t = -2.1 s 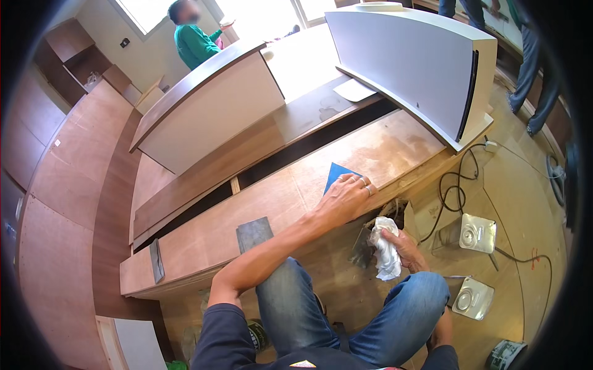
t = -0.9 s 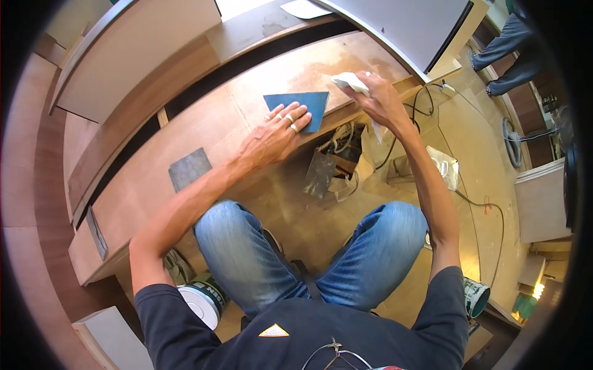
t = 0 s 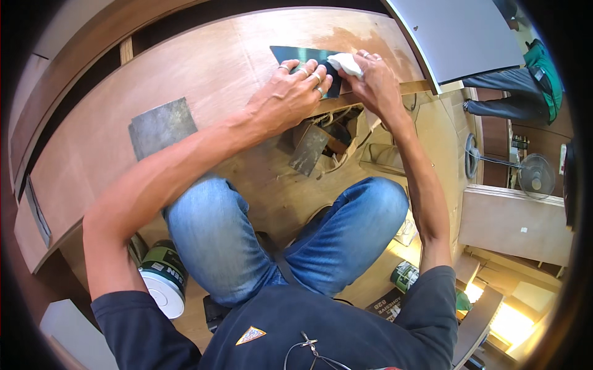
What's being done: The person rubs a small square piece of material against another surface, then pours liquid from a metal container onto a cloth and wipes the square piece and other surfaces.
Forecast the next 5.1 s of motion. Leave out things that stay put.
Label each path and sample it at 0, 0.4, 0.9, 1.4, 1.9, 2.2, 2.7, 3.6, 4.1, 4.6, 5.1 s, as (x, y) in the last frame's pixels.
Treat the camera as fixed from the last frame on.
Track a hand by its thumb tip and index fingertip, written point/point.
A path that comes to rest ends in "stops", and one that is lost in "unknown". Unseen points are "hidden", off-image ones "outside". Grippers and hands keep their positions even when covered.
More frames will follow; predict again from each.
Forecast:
white cloth rag: (349, 66) (354, 51) (349, 66) (350, 57) (344, 65) (348, 60) (339, 68) (331, 50) (324, 43) (308, 38) (278, 34)
left hand: (315, 94)/(327, 74) (317, 95)/(329, 75) (318, 97)/(325, 76) (318, 100)/(324, 79) (313, 100)/(319, 78) (318, 99)/(321, 80) (314, 97)/(316, 76) (308, 100)/(316, 82) (308, 99)/(317, 83) stops
right hand: (340, 65)/(346, 53) (345, 58)/(350, 47) (340, 72)/(346, 59) (343, 67)/(349, 56) (337, 71)/(343, 62) (342, 68)/(346, 57) (335, 73)/(339, 62) (322, 57)/(331, 42) (310, 47)/(319, 31) (297, 46)/(307, 24) (278, 42)/(281, 24)

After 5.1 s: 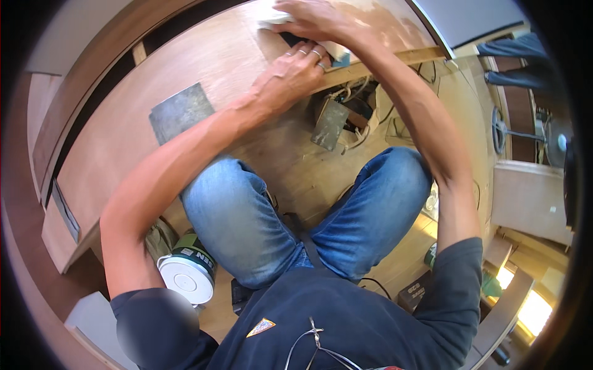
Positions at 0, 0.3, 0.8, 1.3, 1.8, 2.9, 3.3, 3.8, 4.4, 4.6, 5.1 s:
white cloth rag: (277, 18) (323, 23) (309, 22) (279, 23) (262, 15) (306, 24) (309, 24) (276, 21) (287, 22) (344, 21) (347, 58)
right hand: (278, 25)/(279, 9) (314, 31)/(319, 8) (298, 30)/(303, 8) (276, 29)/(280, 9) (265, 23)/(264, 9) (295, 32)/(298, 21) (301, 32)/(304, 9) (271, 30)/(275, 9) (279, 30)/(282, 8) (337, 28)/(336, 14) (351, 66)/(353, 55)

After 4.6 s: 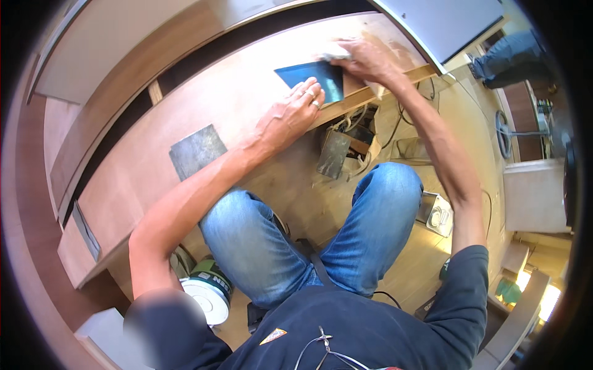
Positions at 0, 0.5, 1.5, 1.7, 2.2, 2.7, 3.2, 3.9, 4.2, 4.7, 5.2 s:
blue-green metal scraper plate: (313, 80) (312, 78) (292, 44) (285, 44) (302, 53) (303, 54) (304, 58) (316, 70) (332, 90) (336, 71) (301, 63)
white cloth rag: (337, 53) (343, 88) (379, 69) stops
left hand: (317, 112)/(320, 93) (312, 111)/(315, 93) (266, 40)/(260, 37) (257, 45)/(251, 38) (259, 33)/(291, 43) (291, 51)/(279, 24) (296, 54)/(285, 27) (308, 66)/(302, 38) (322, 86)/(323, 60) (325, 70)/(326, 61) (289, 63)/(286, 45)
right hand: (331, 61)/(329, 46) (348, 96)/(349, 85) (346, 48)/(356, 35) (336, 44)/(336, 26) (356, 57)/(355, 54) (362, 46)/(340, 51) (350, 57)/(341, 67) (371, 49)/(362, 55) (345, 71)/(332, 73) (380, 58)/(369, 79) (334, 146)/(339, 136)

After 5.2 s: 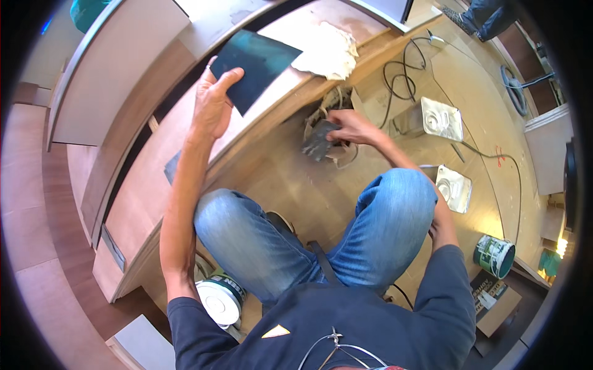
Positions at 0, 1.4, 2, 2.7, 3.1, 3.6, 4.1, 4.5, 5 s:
blue-green metal scraper plate: (252, 67) (339, 32) (323, 62) (325, 66) (325, 62) (307, 52) (309, 49) (328, 39) (329, 41)
worn gray sandpaper square: (320, 141) (346, 51) hidden hidden (333, 58) (330, 43) (328, 27) (326, 15) (335, 13)
left hand: (239, 70)/(236, 55) (310, 28)/(337, 26) (280, 56)/(315, 38) (283, 61)/(317, 42) (284, 57)/(317, 40) (267, 52)/(304, 38) (259, 51)/(299, 38) (270, 50)/(320, 29) (264, 54)/(321, 30)
right hand: (329, 138)/(334, 128) (326, 77)/(328, 35) (319, 88)/(312, 54) (313, 105)/(304, 71) (320, 89)/(314, 55) (314, 95)/(312, 55) (302, 92)/(291, 54) (313, 61)/(307, 26) (311, 66)/(307, 26)

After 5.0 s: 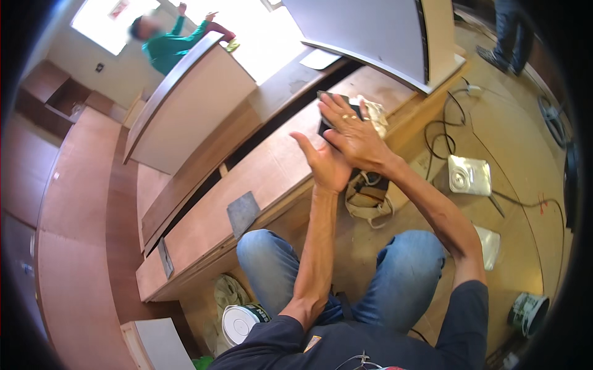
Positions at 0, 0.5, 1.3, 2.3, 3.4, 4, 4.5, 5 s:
blue-green metal scraper plate: (339, 120) (341, 123) (319, 112) (327, 126) (319, 129) (315, 134) (322, 137) (326, 139)
worn gray sandpaper square: (332, 102) (340, 100) (326, 108) (364, 123) (322, 144) (317, 130) (318, 119) (320, 114)
left hand: (291, 135)/(335, 110) (309, 126)/(339, 106) (295, 116)/(325, 102) (296, 129)/(318, 115) (292, 132)/(315, 111) (284, 139)/(311, 117) (287, 145)/(321, 123) (286, 146)/(322, 123)
right hand: (326, 143)/(322, 109) (337, 130)/(338, 99) (326, 146)/(323, 111) (373, 108)/(355, 106) (320, 169)/(313, 140) (320, 153)/(310, 136) (316, 148)/(309, 121) (316, 142)/(313, 115)

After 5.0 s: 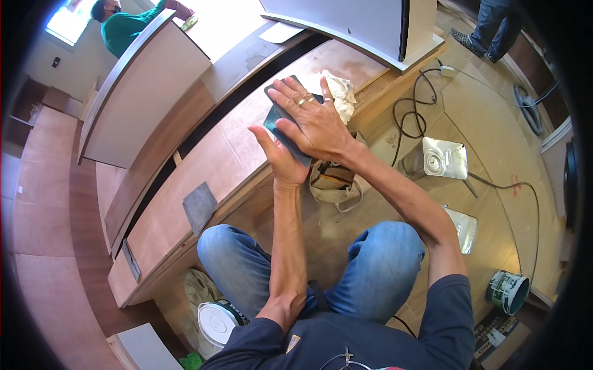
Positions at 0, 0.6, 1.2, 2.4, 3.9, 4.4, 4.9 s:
blue-green metal scraper plate: (290, 118) (280, 113) (277, 113) (295, 120) (275, 108) (274, 102) (266, 101)
worn gray sandpaper square: (283, 91) hidden hidden (309, 87) (286, 99) (279, 101) (265, 107)
left hand: (244, 129)/(285, 100) (245, 119)/(273, 92) (243, 119)/(270, 91) (279, 123)/(279, 113) (266, 117)/(298, 93) (260, 113)/(290, 88) (247, 115)/(279, 87)
right hand: (278, 124)/(275, 92) (270, 158)/(264, 114) (281, 152)/(270, 118) (330, 102)/(340, 98) (287, 131)/(283, 90) (281, 134)/(274, 94) (273, 149)/(264, 105)

